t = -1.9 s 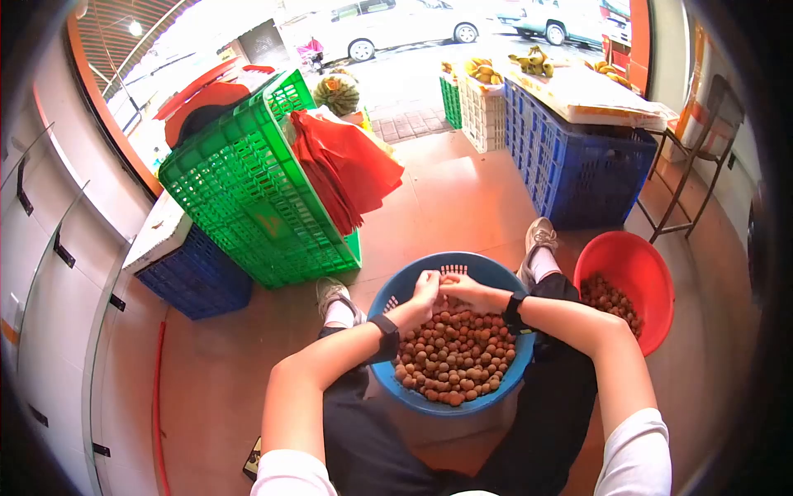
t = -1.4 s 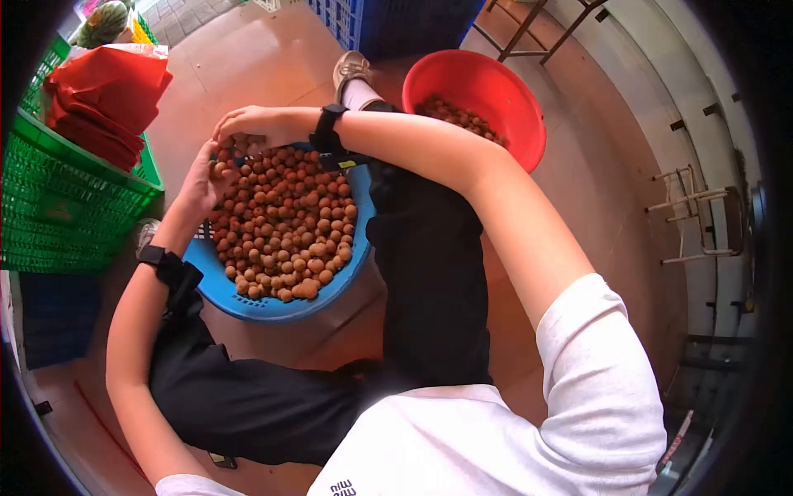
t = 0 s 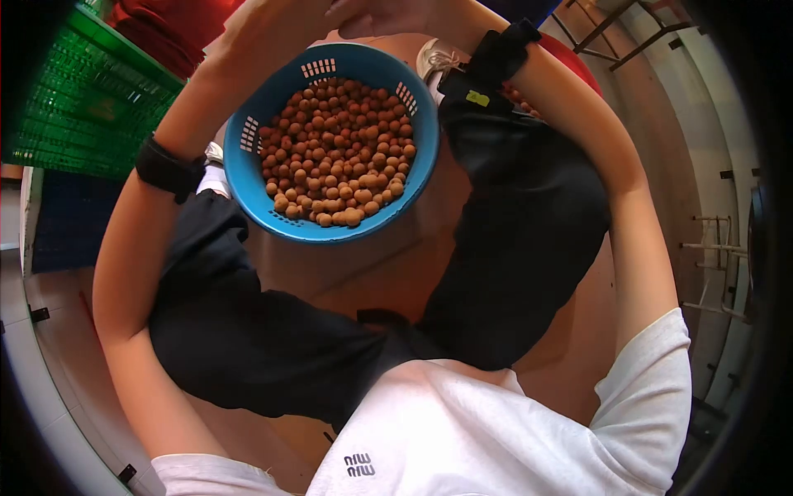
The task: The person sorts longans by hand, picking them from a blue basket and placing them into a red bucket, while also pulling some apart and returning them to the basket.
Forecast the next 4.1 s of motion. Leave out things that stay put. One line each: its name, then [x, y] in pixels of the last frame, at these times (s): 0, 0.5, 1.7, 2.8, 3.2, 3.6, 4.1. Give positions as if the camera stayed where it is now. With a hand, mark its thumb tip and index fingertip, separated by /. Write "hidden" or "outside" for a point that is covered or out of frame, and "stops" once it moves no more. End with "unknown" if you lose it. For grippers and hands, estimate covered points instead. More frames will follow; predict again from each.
left hand: outside [343, 20]/outside [333, 192]/[349, 187] [325, 156]/[327, 149] [326, 153]/[321, 146] [222, 103]/[223, 98] [196, 234]/[194, 233]
right hand: outside [305, 1]/[304, 11] [383, 161]/[370, 161] [356, 146]/[351, 138] [330, 144]/[335, 141] [344, 143]/[353, 135] [350, 168]/[344, 175]

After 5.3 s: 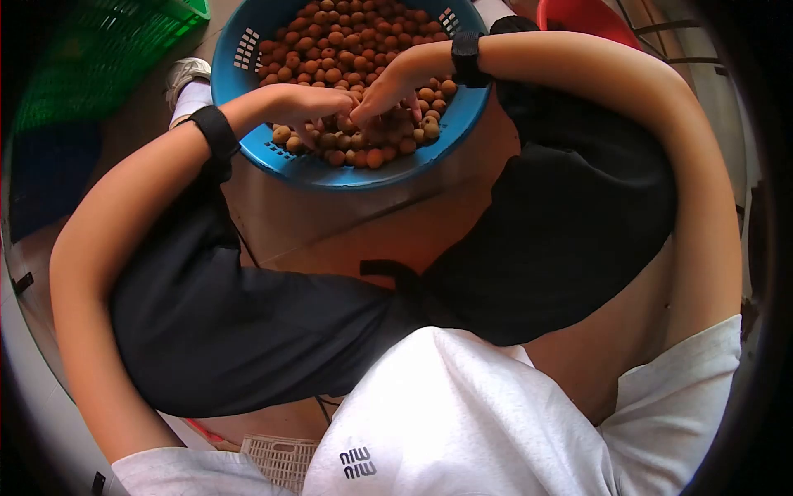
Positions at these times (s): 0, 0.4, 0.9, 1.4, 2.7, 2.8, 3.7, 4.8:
left hand: [343, 129]/[354, 122] [352, 143]/[355, 129] [340, 167]/[360, 132] [340, 167]/[355, 147] [324, 99]/[324, 98] [315, 93]/[322, 82] [342, 76]/[346, 76] [330, 30]/[350, 46]
right hand: [355, 125]/[358, 115] [381, 161]/[386, 141] [412, 149]/[399, 143] [411, 128]/[397, 130] [404, 35]/[395, 16] [392, 72]/[376, 49] [360, 97]/[379, 100] [352, 88]/[332, 60]

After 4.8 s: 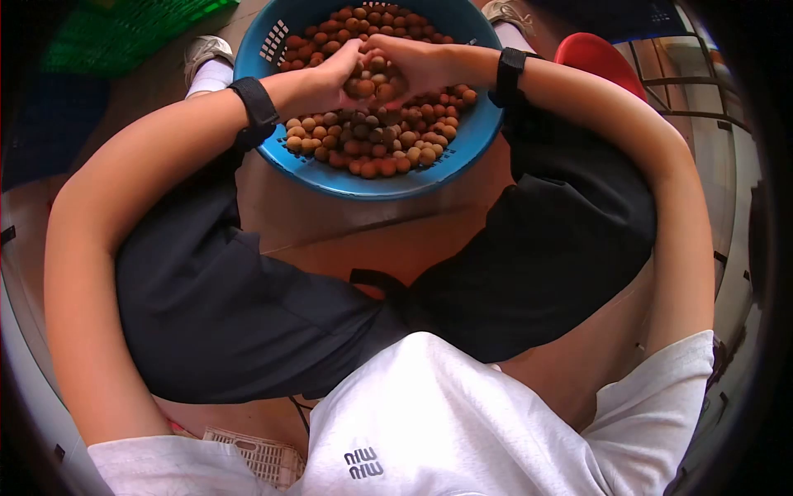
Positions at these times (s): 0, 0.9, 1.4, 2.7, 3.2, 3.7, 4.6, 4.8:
handful of longans: [373, 79] [365, 53] [342, 80] hidden hidden hidden hidden hidden
left hand: [364, 40]/[379, 59] [370, 33]/[369, 51] [379, 79]/[364, 92] unknown
right hand: [375, 101]/[359, 69] [375, 60]/[362, 56] [452, 19]/[441, 16] unknown

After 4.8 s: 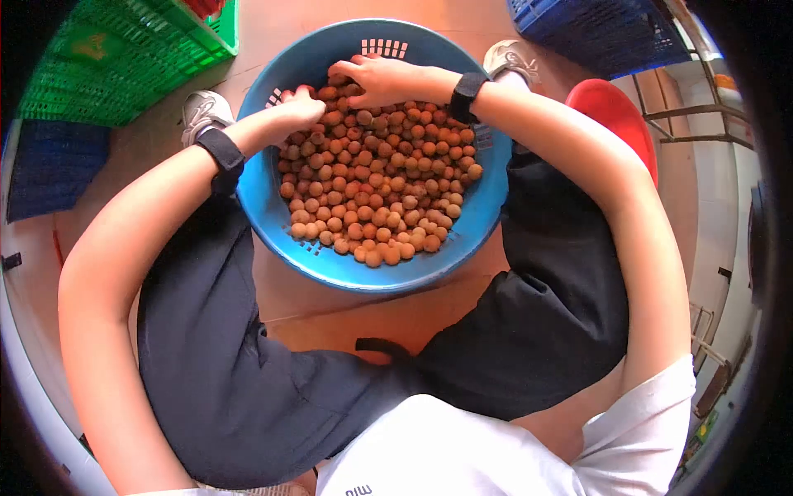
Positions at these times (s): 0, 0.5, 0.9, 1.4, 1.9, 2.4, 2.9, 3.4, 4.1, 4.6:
brown longan: hidden hidden hidden hidden hidden [355, 108] [261, 70] hidden hidden hidden
left hand: [324, 104]/[309, 93] [356, 130]/[353, 140] [338, 121]/[321, 99] [349, 127]/[335, 111] [339, 116]/[336, 114] [359, 111]/[343, 112] [259, 70]/[247, 72] [148, 191]/[138, 199] [333, 113]/[339, 94] [318, 74]/[311, 66]
right hand: [350, 106]/[334, 78] [361, 152]/[369, 145] [385, 117]/[381, 86] [362, 148]/[374, 128] [373, 150]/[375, 128] [377, 155]/[376, 124] [377, 154]/[376, 123] [374, 150]/[373, 117] [369, 152]/[369, 126] [376, 156]/[377, 125]

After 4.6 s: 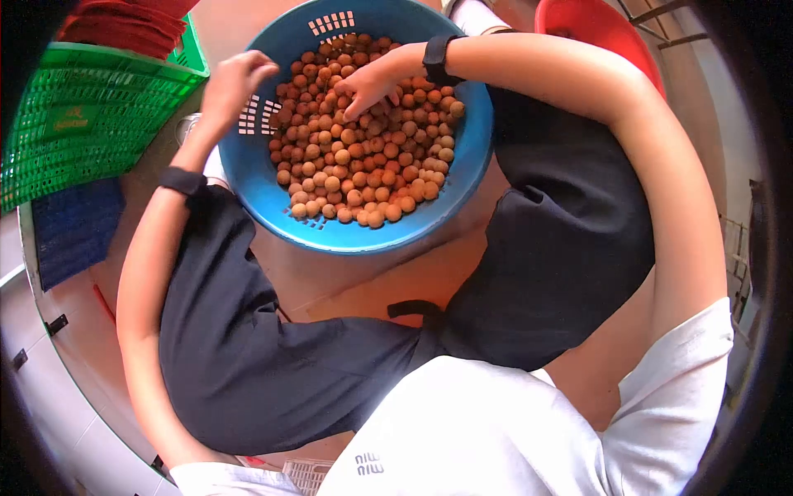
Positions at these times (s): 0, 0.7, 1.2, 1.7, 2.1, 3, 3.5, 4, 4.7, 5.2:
left hand: [272, 67]/[264, 63] [189, 172]/[179, 173] [336, 159]/[331, 141] [325, 159]/[317, 156] [329, 144]/[324, 139] [261, 89]/[249, 79] [174, 202]/[164, 214] [321, 98]/[310, 99] [317, 82]/[333, 99] [333, 91]/[342, 102]
right hand: [349, 121]/[348, 93] [344, 118]/[346, 91] [368, 111]/[351, 87] [441, 142]/[448, 143] [424, 141]/[420, 134] [342, 97]/[351, 102] [345, 70]/[350, 74] [325, 74]/[343, 69] [319, 81]/[322, 82] [323, 95]/[319, 96]

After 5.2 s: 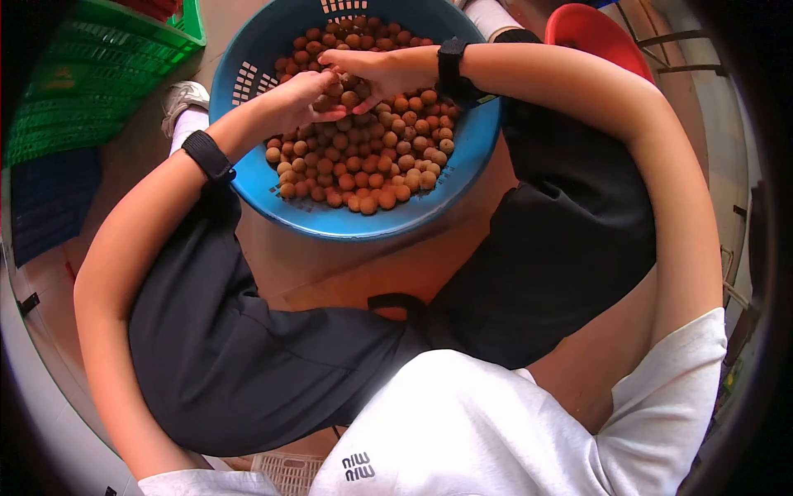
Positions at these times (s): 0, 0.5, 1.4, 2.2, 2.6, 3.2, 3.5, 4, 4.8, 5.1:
handful of longans: [341, 94] [353, 93] [621, 73] hidden hidden hidden hidden hidden hidden hidden
left hand: [339, 68]/[346, 81] [335, 69]/[336, 90] [350, 95]/[328, 121] [365, 123]/[374, 111] [384, 81]/[418, 56] [309, 149]/[318, 106] [307, 168]/[341, 111] [326, 149]/[357, 116] [332, 140]/[343, 133] [336, 134]/[344, 129]
right hand: [330, 71]/[323, 73] [317, 69]/[331, 92] [605, 49]/[607, 65] [284, 57]/[305, 83] [360, 56]/[348, 58] [571, 55]/[574, 60] outside [362, 101]/[363, 93] [346, 137]/[358, 128] [346, 159]/[354, 144]

